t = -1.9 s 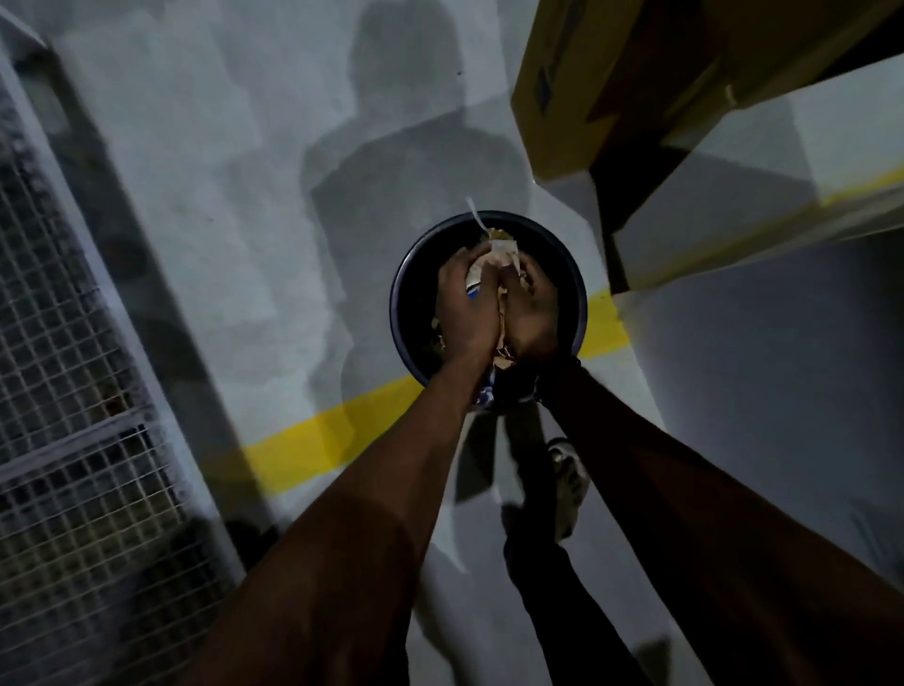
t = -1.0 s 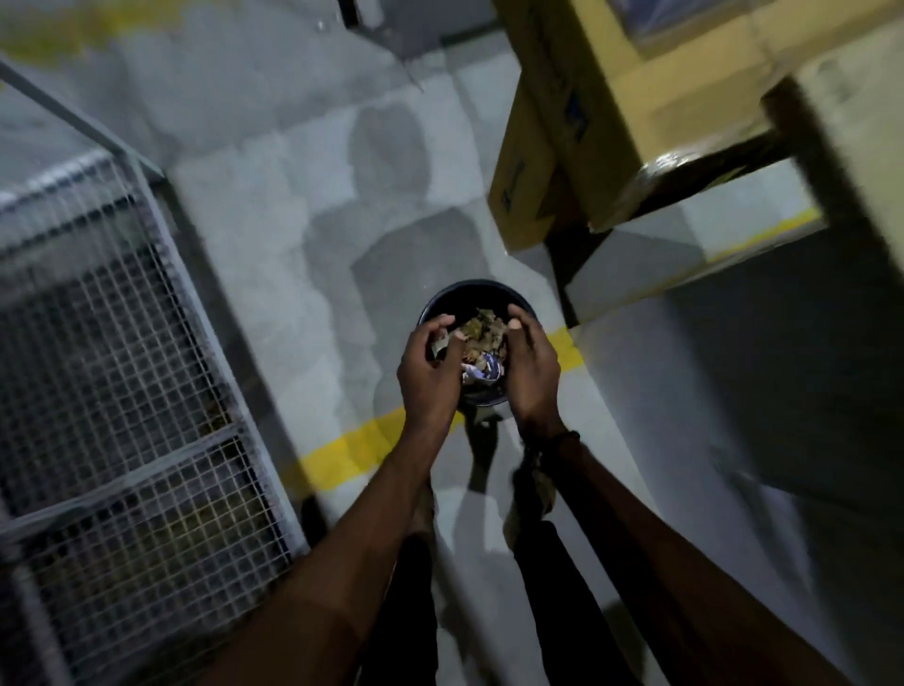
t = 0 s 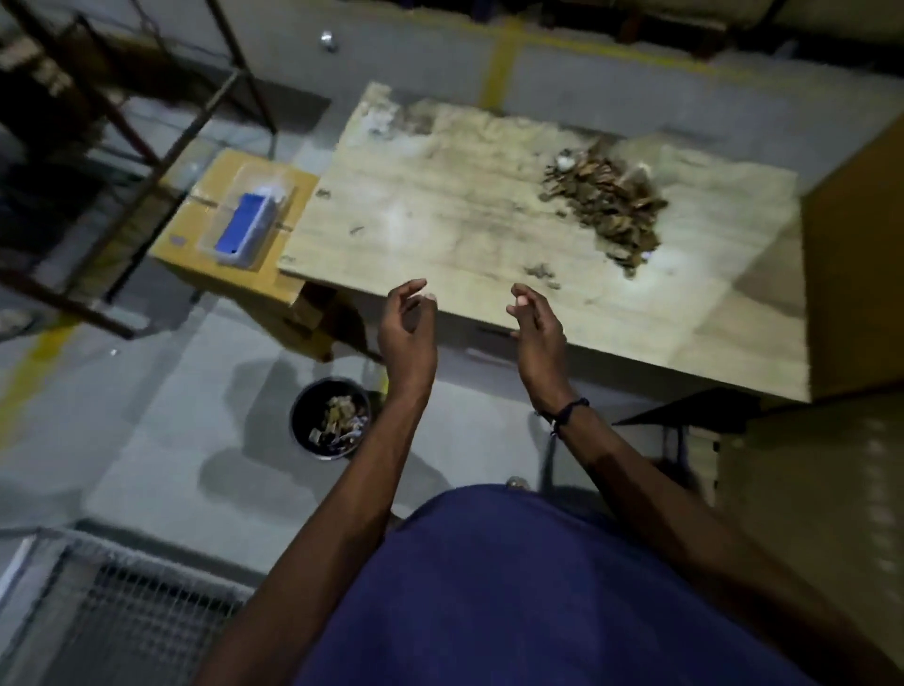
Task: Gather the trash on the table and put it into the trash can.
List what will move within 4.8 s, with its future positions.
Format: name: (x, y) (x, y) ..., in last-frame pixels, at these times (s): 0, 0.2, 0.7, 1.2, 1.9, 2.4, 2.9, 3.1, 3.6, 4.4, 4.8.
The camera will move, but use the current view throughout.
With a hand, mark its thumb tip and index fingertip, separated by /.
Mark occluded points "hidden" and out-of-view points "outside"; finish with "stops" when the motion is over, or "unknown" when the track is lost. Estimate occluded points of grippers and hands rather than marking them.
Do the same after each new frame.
bunch of brown scraps and clear plastic: (629, 233) (629, 233) (629, 233) (627, 220) (602, 245) (593, 253) (598, 252) (603, 246) (604, 232) (611, 170) (620, 111)
left hand: (427, 297)/(426, 286) (506, 275)/(505, 264) (603, 223)/(602, 214) (622, 217)/(623, 196) (589, 244)/(598, 229) (581, 246)/(589, 225) (579, 230)/(571, 205) (596, 225)/(596, 199) (603, 224)/(604, 224) (616, 143)/(612, 159) (624, 93)/(617, 106)
right hand: (521, 299)/(513, 287) (618, 288)/(622, 271) (671, 245)/(682, 231) (654, 208)/(656, 205) (636, 237)/(636, 232) (612, 246)/(614, 239) (624, 247)/(643, 245) (622, 239)/(639, 241) (613, 226)/(616, 216) (627, 149)/(610, 164) (633, 96)/(653, 73)

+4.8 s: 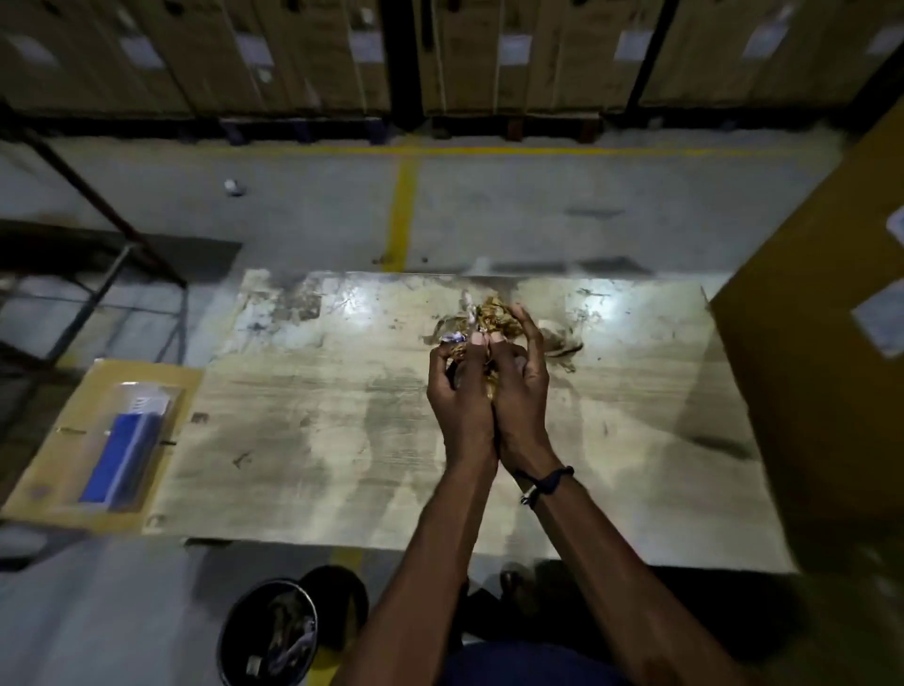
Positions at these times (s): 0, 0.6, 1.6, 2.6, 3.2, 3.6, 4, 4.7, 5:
bunch of brown scraps and clear plastic: (484, 337) (328, 415) outside (271, 633) (279, 633) stops
left hand: (478, 339)/(477, 341) (328, 448)/(301, 434) outside (243, 665)/(236, 659) outside outside (266, 619)/(260, 608) (504, 489)/(460, 441) (510, 478)/(470, 413)
right hand: (490, 337)/(506, 306) (348, 438)/(337, 414) outside (246, 633)/(244, 632) outside outside (370, 562)/(354, 548) (543, 478)/(570, 447) (512, 470)/(554, 436)

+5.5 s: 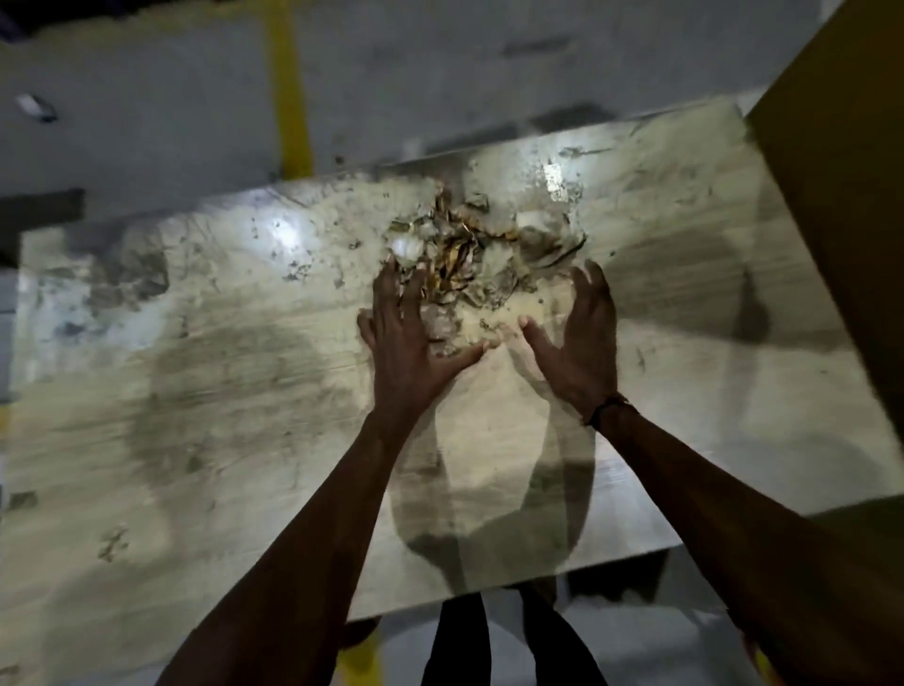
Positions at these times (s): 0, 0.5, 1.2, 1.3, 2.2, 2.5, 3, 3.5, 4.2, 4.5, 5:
bunch of brown scraps and white wads: (473, 262) (464, 280) (474, 323) (475, 324) (458, 345) (419, 359) (96, 601) outside outside (241, 654) (287, 641)
bunch of brown tape strips and scraps: (449, 212) (455, 224) (476, 250) stops
left hand: (484, 341)/(415, 268) (435, 272)/(428, 252) (463, 342)/(442, 313) (464, 334)/(446, 308) (469, 381)/(452, 354) (447, 469)/(425, 418) outside outside outside outside outside
right hand: (525, 314)/(579, 268) (513, 256)/(515, 243) (497, 328)/(492, 305) (495, 333)/(490, 308) (482, 387)/(460, 363) (464, 452)/(428, 414) outside outside outside outside/(224, 683) (237, 682)/(245, 660)

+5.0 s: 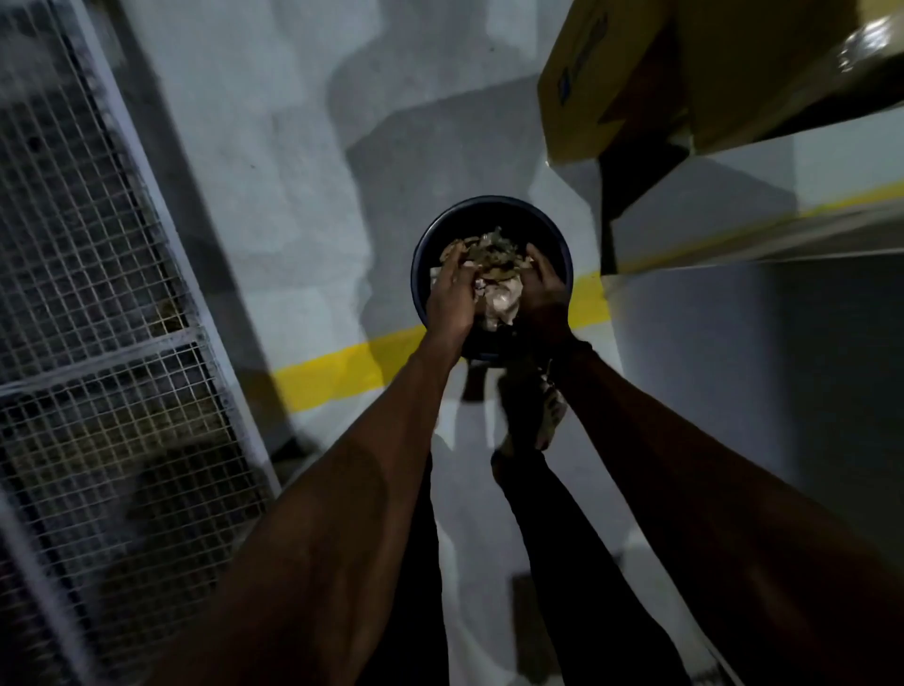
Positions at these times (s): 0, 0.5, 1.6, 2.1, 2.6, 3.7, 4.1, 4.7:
left hand: (476, 263)/(467, 249) (483, 322)/(479, 268) unknown
right hand: (519, 264)/(518, 255) (568, 306)/(563, 280) unknown

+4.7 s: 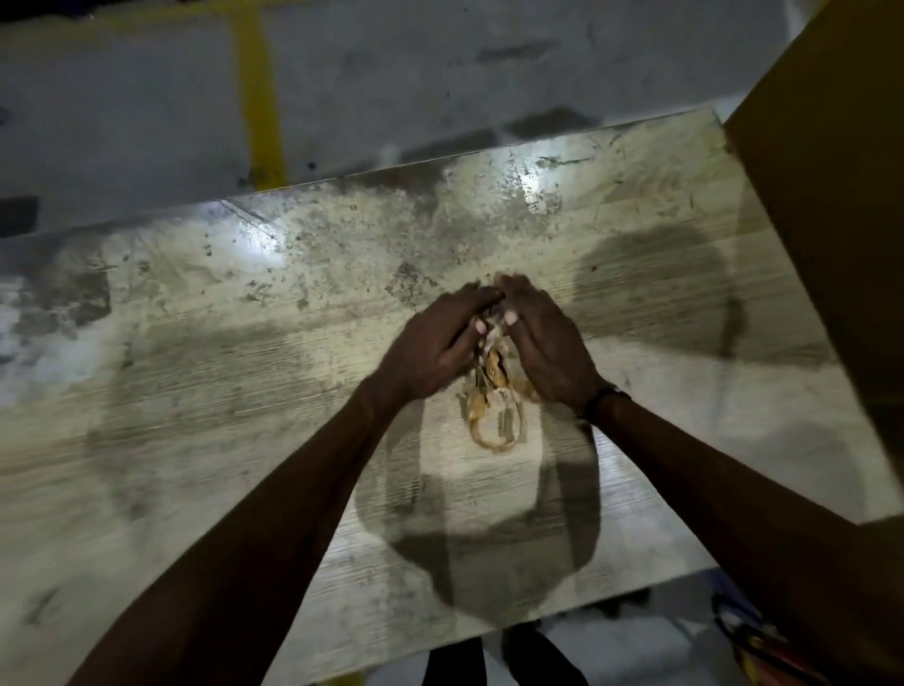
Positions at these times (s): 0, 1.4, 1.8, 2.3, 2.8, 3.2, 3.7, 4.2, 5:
bunch of brown tape strips and scraps: (493, 371) (465, 361) (449, 366) (461, 451) (316, 618) outside outside (263, 685) (263, 685)
left hand: (482, 322)/(493, 293) (465, 397)/(449, 361) (444, 396)/(428, 362) (454, 485)/(440, 453) outside outside outside outside outside
right hand: (511, 315)/(504, 278) (488, 392)/(478, 353) (458, 390)/(440, 358) (461, 509)/(445, 446) outside outside outside outside outside

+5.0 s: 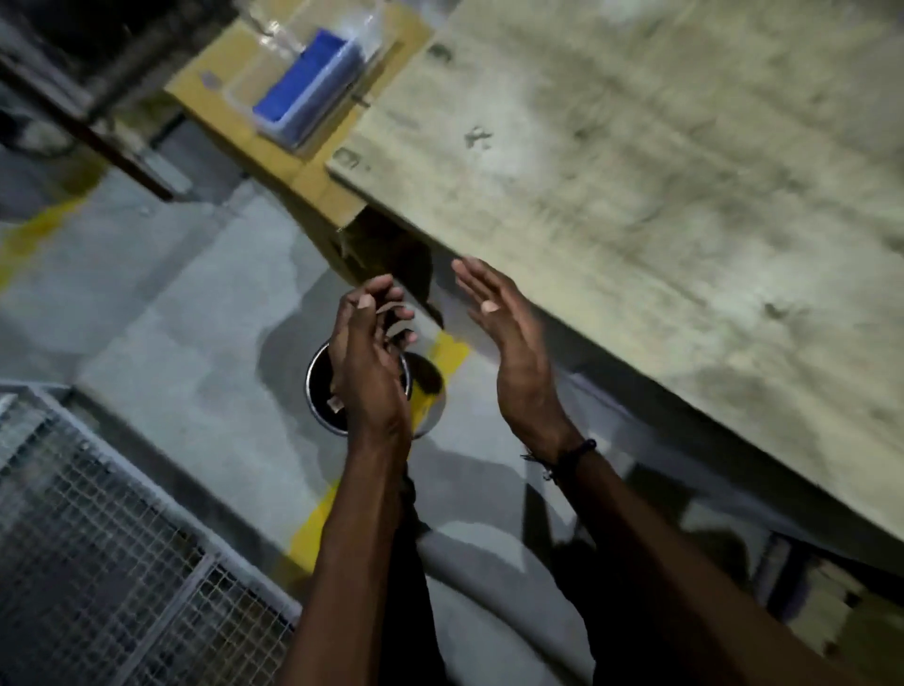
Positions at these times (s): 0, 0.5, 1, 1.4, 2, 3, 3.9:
tiny dark scrap: outside outside outside outside (855, 247) (345, 366) hidden
left hand: (372, 303)/(391, 286) (734, 272)/(757, 254) (882, 254)/(842, 184) (881, 230)/(886, 193) (770, 211)/(791, 184) (290, 362)/(293, 354) (231, 355)/(232, 346)
right hand: (481, 304)/(466, 271) (823, 308)/(853, 254) (900, 256)/outside outside (847, 255)/(851, 242) (351, 371)/(354, 366) (296, 343)/(304, 344)

